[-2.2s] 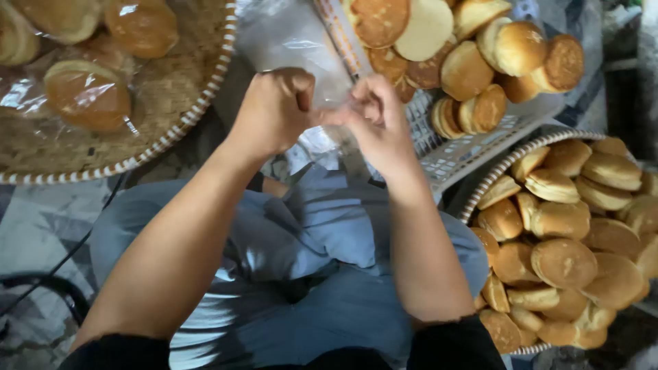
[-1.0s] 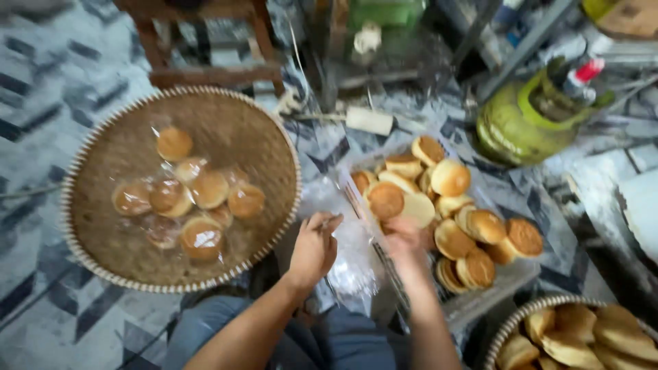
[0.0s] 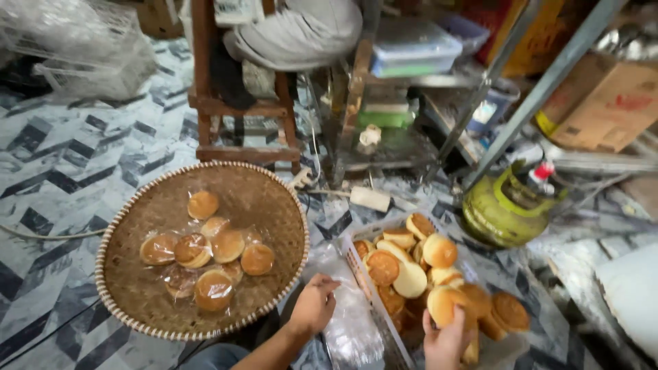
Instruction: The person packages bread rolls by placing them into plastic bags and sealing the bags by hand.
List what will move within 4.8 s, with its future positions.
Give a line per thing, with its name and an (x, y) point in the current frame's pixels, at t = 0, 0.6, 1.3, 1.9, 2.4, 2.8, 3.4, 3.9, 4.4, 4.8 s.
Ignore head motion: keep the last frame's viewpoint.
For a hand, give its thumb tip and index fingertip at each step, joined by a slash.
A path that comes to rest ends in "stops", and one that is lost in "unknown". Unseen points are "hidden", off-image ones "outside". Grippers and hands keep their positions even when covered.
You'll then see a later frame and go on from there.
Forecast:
golden bread roll: (448, 306) (354, 317) (368, 296) (270, 236) (162, 210) (162, 210) (162, 210) (162, 210) hidden hidden
clear plastic bag: (347, 296) (348, 293) (367, 296) (269, 236) (162, 209) (162, 209) (162, 209) (162, 209) hidden hidden
clear plastic bag: hidden hidden hidden hidden (344, 305) (351, 309) (355, 296) (341, 295) (344, 280) (348, 273)
left hand: (329, 297)/(339, 285) (342, 306)/(355, 288) (349, 311)/(360, 285) (282, 249)/(274, 227) (329, 274)/(327, 256) (345, 288)/(348, 284) (335, 273)/(337, 278) (346, 295)/(330, 294) (330, 274)/(330, 274) (323, 270)/(336, 265)
right hand: (460, 304)/(462, 301) (367, 302)/(351, 310) (377, 299)/(369, 294) (338, 318)/(343, 307) (345, 309)/(348, 312) (378, 291)/(364, 293) (380, 279)/(370, 285) (343, 287)/(350, 287) (365, 278)/(369, 279) (442, 288)/(468, 295)

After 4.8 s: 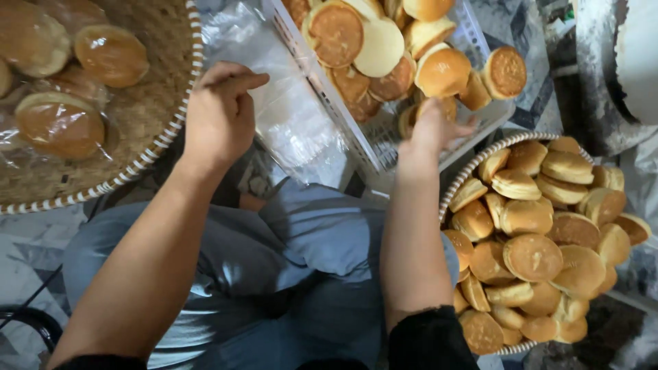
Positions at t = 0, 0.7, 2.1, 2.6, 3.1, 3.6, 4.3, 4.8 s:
golden bread roll: (437, 111) (383, 100) (293, 84) (199, 42) hidden hidden hidden hidden
clear plastic bag: (286, 95) (286, 94) (295, 84) (205, 43) hidden hidden hidden hidden
clear plastic bag: hidden hidden hidden hidden (277, 118) (338, 134) (300, 123) (291, 122)
left hand: (241, 93)/(263, 83) (248, 105)/(263, 85) (280, 122)/(289, 85) (195, 59)/(184, 55) (198, 53)/(175, 30) (279, 113)/(292, 106) (291, 116)/(268, 121) (277, 108)/(252, 120)
right hand: (427, 94)/(458, 99) (427, 95)/(389, 74) (317, 105)/(314, 91) (297, 109)/(297, 89) (280, 128)/(285, 126) (330, 101)/(321, 111) (306, 114)/(317, 100) (309, 115)/(318, 125)

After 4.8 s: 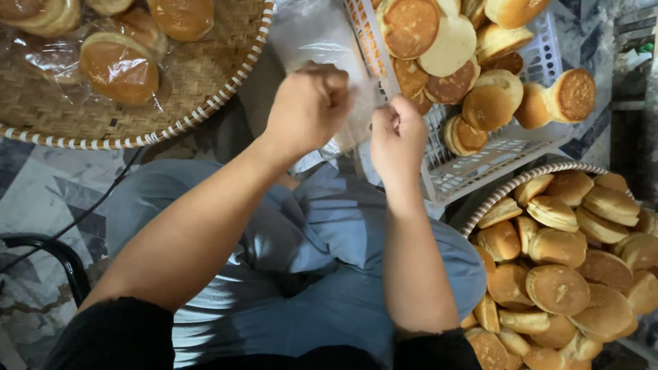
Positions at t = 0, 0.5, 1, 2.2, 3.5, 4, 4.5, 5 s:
golden bread roll: (491, 101) (491, 101) (491, 102) (383, 105) hidden hidden hidden hidden
clear plastic bag: (362, 113) (375, 110) (375, 82) (385, 72) hidden hidden hidden hidden
clear plastic bag: hidden hidden hidden hidden hidden (350, 105) (372, 121) (354, 113)
left hand: (354, 97)/(327, 104) (331, 91)/(342, 95) (331, 85)/(359, 62) (353, 93)/(377, 56) outside/(188, 10) (311, 38)/(312, 14) (346, 93)/(352, 91) (356, 117)/(335, 110)
right hand: (379, 110)/(386, 122) (403, 98)/(417, 105) (471, 109)/(530, 102) (394, 95)/(395, 72) (345, 106)/(353, 86) (370, 94)/(361, 94) (406, 91)/(391, 93) (358, 109)/(384, 88)

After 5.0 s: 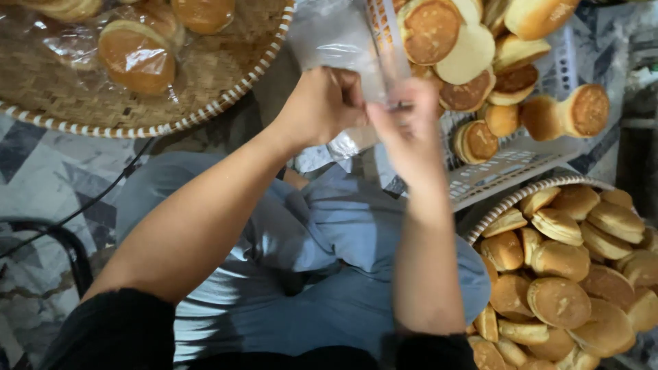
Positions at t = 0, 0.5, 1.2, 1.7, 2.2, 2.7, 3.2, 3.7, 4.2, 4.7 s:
golden bread roll: (475, 141) (475, 141) (475, 135) (478, 127) (520, 114) (340, 148) (337, 132) (385, 103) (397, 83) (216, 12)
clear plastic bag: (368, 115) (370, 94) (371, 85) (364, 83) (359, 66) (357, 70) (354, 52) (393, 61) (399, 83) (219, 14)
left hand: (370, 119)/(349, 112) (332, 72)/(334, 72) (337, 90)/(355, 82) (336, 80)/(352, 76) (327, 71)/(347, 57) (326, 75)/(345, 59) (324, 61)/(343, 40) (358, 89)/(385, 62) (377, 125)/(411, 96) (221, 9)/(220, 14)
right hand: (373, 111)/(399, 91) (416, 91)/(421, 92) (490, 127)/(481, 120) (496, 131)/(489, 120) (516, 123)/(514, 106) (440, 103)/(350, 95) (362, 117)/(326, 107) (400, 92)/(402, 74) (422, 101)/(411, 76) (334, 119)/(349, 92)

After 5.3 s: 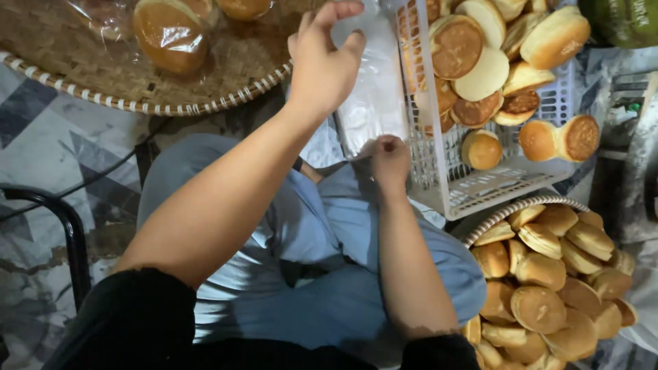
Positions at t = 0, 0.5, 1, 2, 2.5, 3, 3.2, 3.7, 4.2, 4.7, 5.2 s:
golden bread roll: (555, 37) (555, 37) (555, 37) (555, 37) (555, 37) (555, 37) (555, 37) (555, 37) (555, 37) (541, 51) (484, 119)
clear plastic bag: hidden (372, 109) (403, 132) (398, 121) (391, 127) (423, 122) (426, 129) (392, 153) (405, 116) (403, 97) (398, 95)
left hand: (356, 39)/(356, 11) (363, 61)/(361, 41) (397, 88)/(389, 80) (400, 98)/(380, 110) (395, 79)/(403, 80) (403, 98)/(383, 102) (405, 106)/(396, 113) (396, 145)/(363, 129) (377, 109)/(386, 116) (370, 98)/(389, 83) (357, 100)/(374, 99)
right hand: (383, 143)/(387, 139) (376, 131)/(383, 127) (467, 119)/(449, 126) (395, 118)/(432, 99) (423, 118)/(424, 110) (463, 111)/(455, 105) (472, 116)/(468, 113) (402, 125)/(400, 140) (434, 120)/(444, 115) (566, 58)/outside (516, 121)/(488, 101)

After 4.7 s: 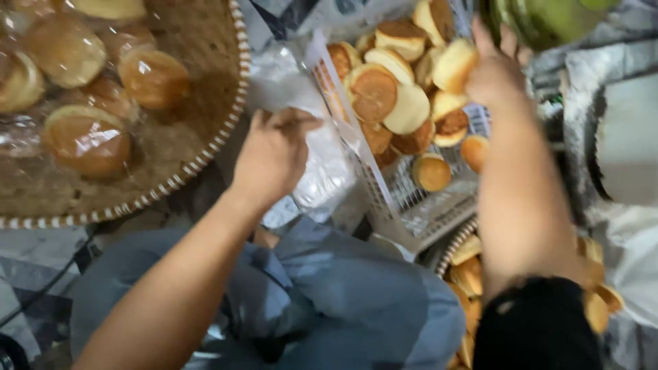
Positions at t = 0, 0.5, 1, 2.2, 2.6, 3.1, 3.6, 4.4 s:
golden bread roll: (456, 67) (417, 140) (337, 154) (380, 153) (375, 139) (358, 125) hidden hidden
clear plastic bag: (331, 139) (328, 137) (326, 138) (384, 129) (380, 122) (361, 127) hidden hidden
left hand: (300, 146)/(315, 129) (291, 148)/(307, 144) (307, 156)/(323, 132) (353, 178)/(375, 150) (347, 174)/(369, 147) (345, 156)/(350, 156) (250, 93)/(215, 68) (312, 150)/(305, 162)
right hand: (479, 70)/(493, 5) (442, 140)/(415, 124) (353, 147)/(341, 148) (391, 150)/(388, 137) (361, 152)/(384, 133) (366, 141)/(393, 116) (331, 179)/(336, 137) (324, 165)/(323, 160)

